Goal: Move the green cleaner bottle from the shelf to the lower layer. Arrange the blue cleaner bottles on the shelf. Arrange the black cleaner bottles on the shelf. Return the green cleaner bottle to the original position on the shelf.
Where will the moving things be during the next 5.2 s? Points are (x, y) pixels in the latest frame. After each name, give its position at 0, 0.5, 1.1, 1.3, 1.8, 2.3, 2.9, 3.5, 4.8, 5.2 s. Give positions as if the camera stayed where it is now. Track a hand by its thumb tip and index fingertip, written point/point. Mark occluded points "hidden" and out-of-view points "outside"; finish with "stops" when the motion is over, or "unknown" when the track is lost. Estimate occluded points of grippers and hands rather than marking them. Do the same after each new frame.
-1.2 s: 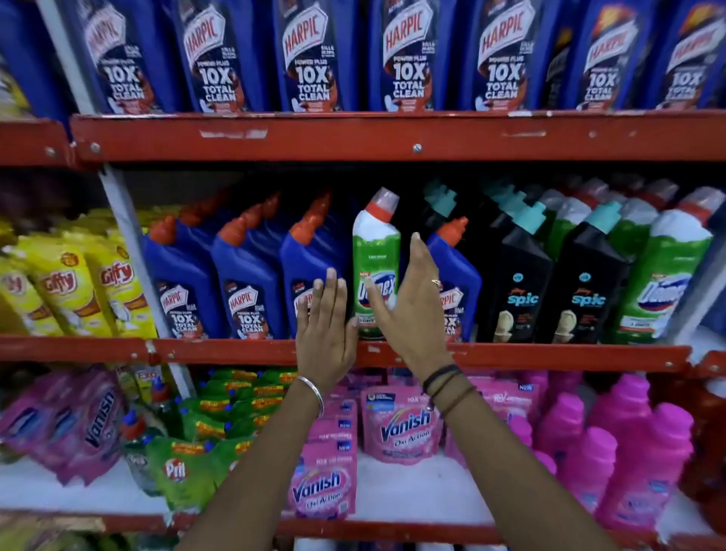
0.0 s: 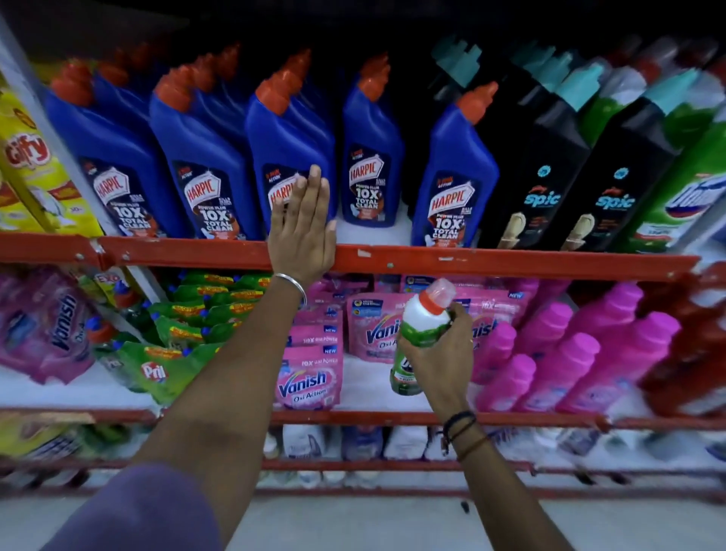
green Domex cleaner bottle: (420, 337) (409, 352) (409, 359) (409, 359) (409, 359) (409, 359) (409, 359) (409, 359) (409, 359) (411, 352)
blue Harpic cleaner bottle: (455, 180) (455, 180) (447, 171) (444, 171) (373, 168) (380, 174) stops
black Spic cleaner bottle: (621, 173) (621, 173) (621, 173) (621, 173) (621, 173) (621, 173) (613, 169) (597, 105) (455, 166) (455, 166)
right hand: (396, 335)/(443, 307) (385, 350)/(430, 329) (417, 147)/(483, 132) (423, 145)/(469, 130) (348, 133)/(397, 122) (449, 142)/(492, 126) (603, 135)/(682, 108) (580, 47)/(686, 15) (410, 318)/(460, 301) (387, 361)/(424, 348)

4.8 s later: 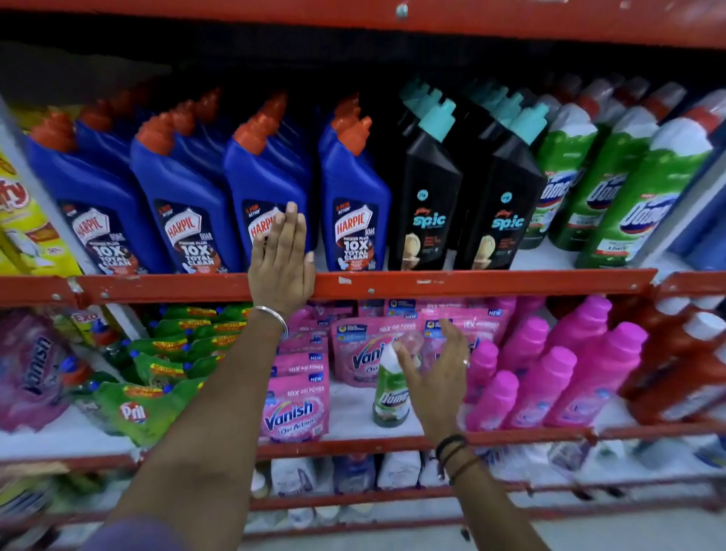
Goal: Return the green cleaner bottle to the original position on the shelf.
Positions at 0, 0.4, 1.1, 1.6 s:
green Domex cleaner bottle: (392, 385) (397, 374) (581, 196) (591, 175)
right hand: (392, 341)/(440, 322) (374, 385)/(410, 370) (538, 203)/(599, 187) (555, 173)/(624, 164)

